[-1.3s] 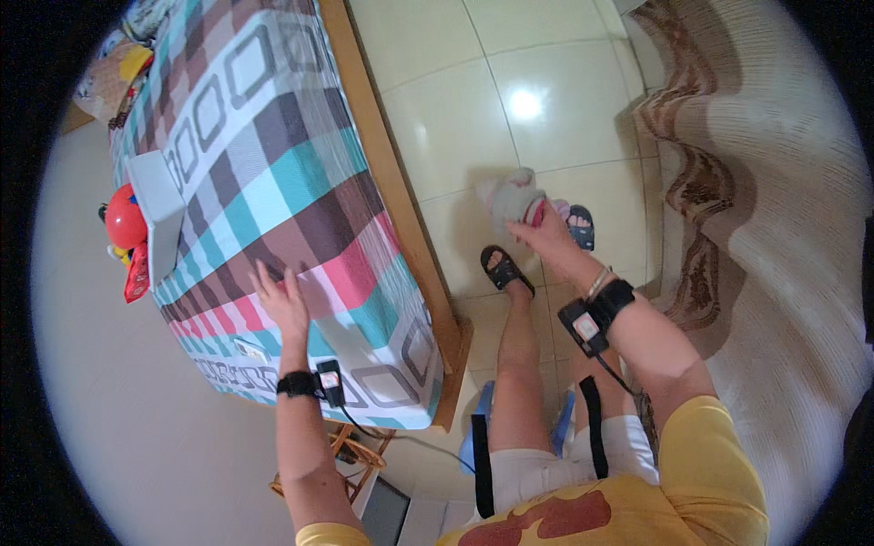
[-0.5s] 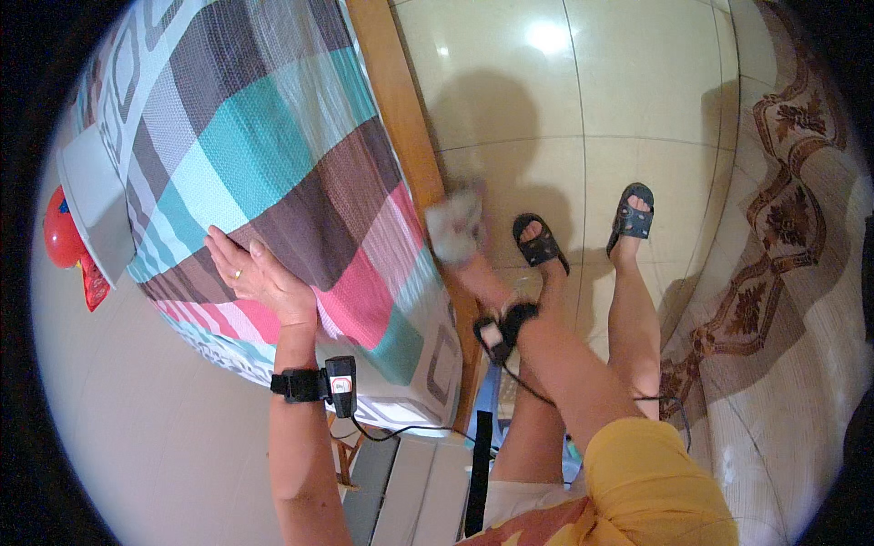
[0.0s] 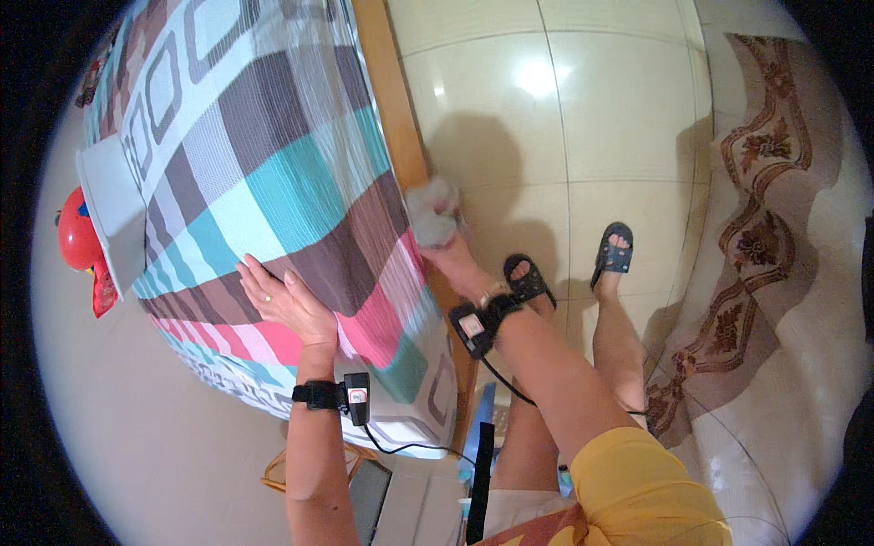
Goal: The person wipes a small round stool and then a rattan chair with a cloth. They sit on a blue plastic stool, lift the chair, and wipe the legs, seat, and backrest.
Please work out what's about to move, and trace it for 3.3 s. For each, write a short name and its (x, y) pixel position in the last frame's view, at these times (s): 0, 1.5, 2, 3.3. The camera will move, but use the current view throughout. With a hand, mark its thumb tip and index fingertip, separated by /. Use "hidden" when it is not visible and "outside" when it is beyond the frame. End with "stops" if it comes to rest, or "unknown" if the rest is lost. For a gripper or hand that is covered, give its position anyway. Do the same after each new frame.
grey and pink striped cloth: (434, 213) (418, 24) hidden hidden
left hand: (288, 274)/(245, 260) (297, 38)/(232, 39) (293, 67)/(235, 60) (274, 76)/(224, 70)
right hand: (418, 247)/(425, 221) (434, 11)/(440, 22) unknown

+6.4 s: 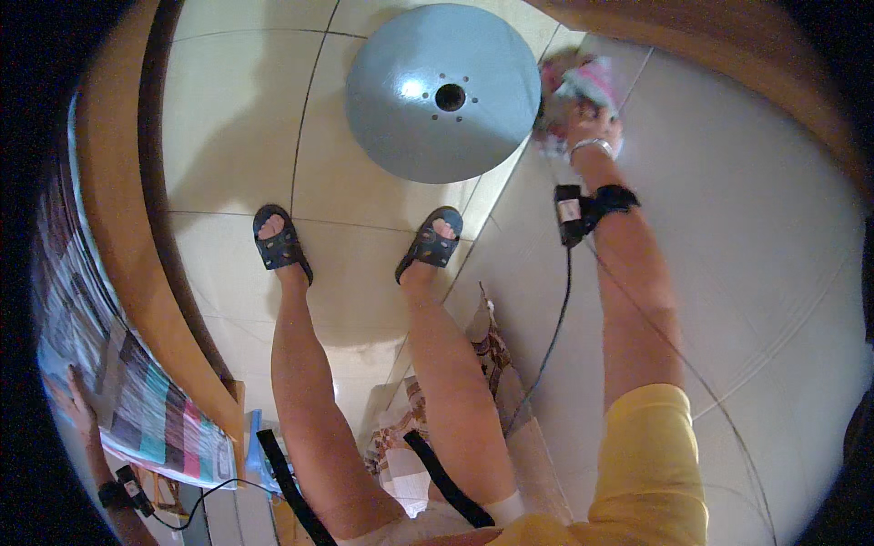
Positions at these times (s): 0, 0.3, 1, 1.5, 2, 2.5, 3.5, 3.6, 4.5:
grey and pink striped cloth: (578, 96) (496, 261) (616, 501) (614, 531) outside outside outside outside outside
right hand: (568, 133)/(572, 112) (495, 287)/(492, 277) (585, 529)/(606, 515) (578, 544)/(596, 538) outside/(537, 536) outside outside outside outside

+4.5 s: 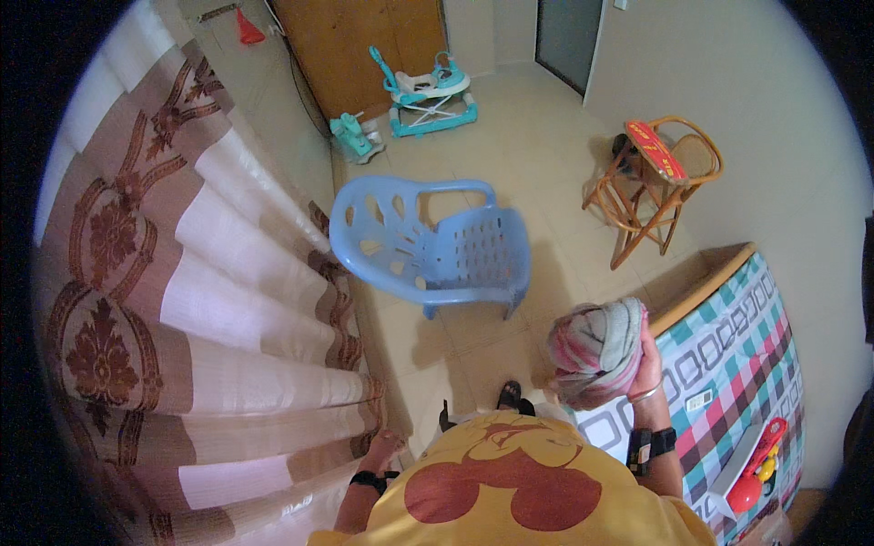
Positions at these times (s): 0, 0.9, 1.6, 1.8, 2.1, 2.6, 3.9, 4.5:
grey and pink striped cloth: (597, 352) (559, 243) (546, 221) (547, 215) (571, 236) (607, 294) (621, 322) (606, 313)
blue plastic chair: (434, 246) (434, 246) (439, 241) (446, 234) (453, 247) (478, 253) hidden (484, 220)
left hand: (399, 439)/(400, 432) (351, 309)/(353, 317) (361, 274)/(374, 289) (367, 267)/(376, 278) (401, 290)/(403, 302) (489, 275)/(484, 282) (541, 220)/(539, 219) (460, 197)/(459, 198)
right hand: (647, 313)/(623, 302) (614, 225)/(598, 216) (586, 200)/(570, 201) (593, 194)/(576, 194) (612, 224)/(599, 217) (634, 292)/(619, 282) (638, 339)/(637, 328) (634, 325)/(626, 316)

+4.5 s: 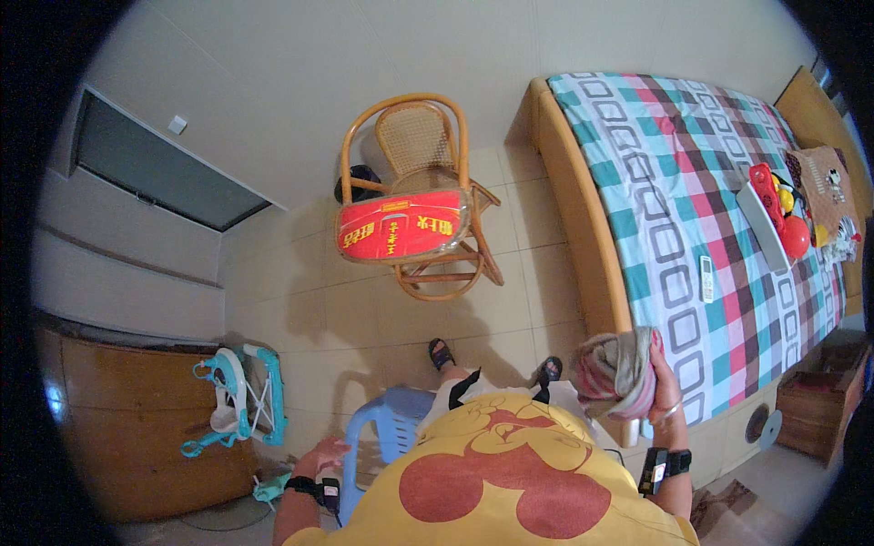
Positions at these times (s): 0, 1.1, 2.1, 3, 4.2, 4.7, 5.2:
grey and pink striped cloth: (617, 373) (530, 382) (492, 338) (505, 336) (539, 305) (559, 325) (527, 278)
rattan high chair with red tray: (415, 205) (415, 205) (415, 205) (415, 205) (439, 225) (441, 228) (447, 222)
blue plastic chair: (386, 430) (432, 432) (439, 437) (447, 385) stops
left hand: (347, 449)/(346, 446) (325, 514)/(322, 502) (372, 448)/(364, 442) (364, 281)/(359, 266) (403, 247)/(408, 237) (402, 250)/(411, 240) (407, 249)/(415, 239)
right hand: (657, 345)/(629, 341) (556, 362)/(550, 361) (514, 324)/(501, 317) (534, 323)/(513, 311) (558, 333)/(566, 306) (588, 345)/(599, 319) unknown

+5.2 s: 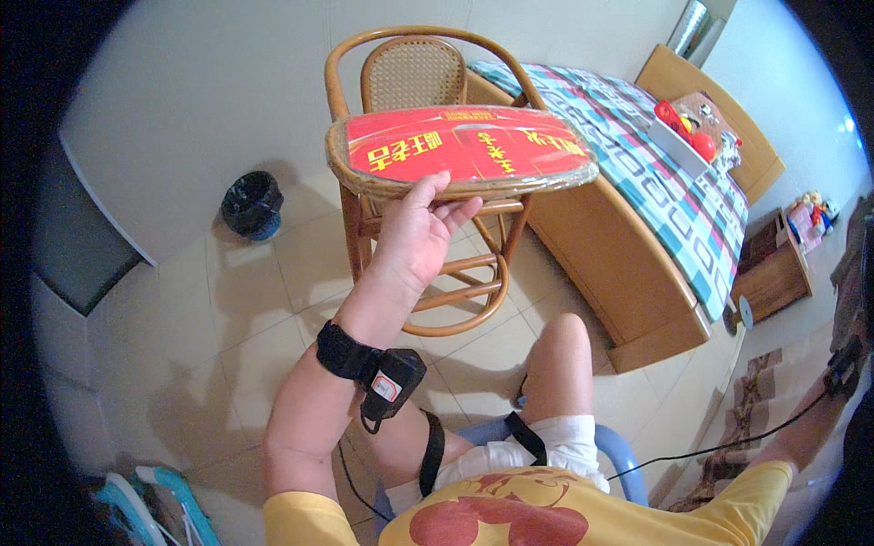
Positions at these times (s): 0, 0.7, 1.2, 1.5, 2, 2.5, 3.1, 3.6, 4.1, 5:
grey and pink striped cloth: (628, 184) (535, 132) (443, 142) (369, 171) (589, 183) (508, 232) (502, 224) (518, 224) (509, 222) (439, 257)
rattan high chair with red tray: (444, 164) (437, 188) stops
left hand: (443, 174)/(443, 163) (379, 209)/(395, 207) (346, 190)/(338, 165) (328, 252)/(328, 232) (296, 388)/(288, 375) (377, 403)/(367, 385) (367, 401)/(358, 388) stops

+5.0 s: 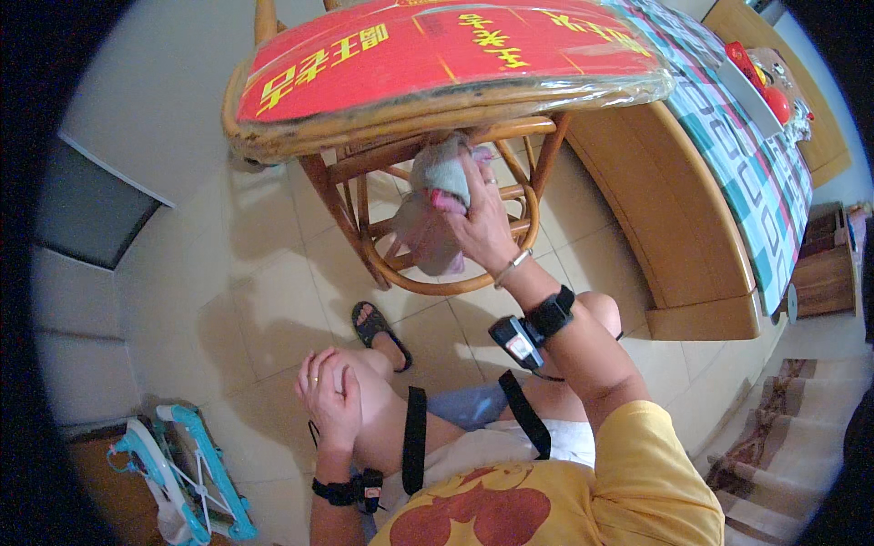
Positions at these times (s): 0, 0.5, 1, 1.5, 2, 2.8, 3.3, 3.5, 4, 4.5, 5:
grey and pink striped cloth: (437, 198) (445, 206) (457, 174) (459, 168) (402, 197) (425, 199) (516, 161) (452, 211) (476, 209) (440, 233) (507, 215)
right hand: (445, 206)/(465, 152) (446, 209)/(465, 165) (456, 168)/(490, 133) (437, 177)/(476, 139) (398, 210)/(418, 162) (422, 218)/(430, 173) (489, 176)/(508, 137) (426, 226)/(428, 187) (433, 228)/(436, 201) (407, 270)/(400, 244) (486, 259)/(478, 230)

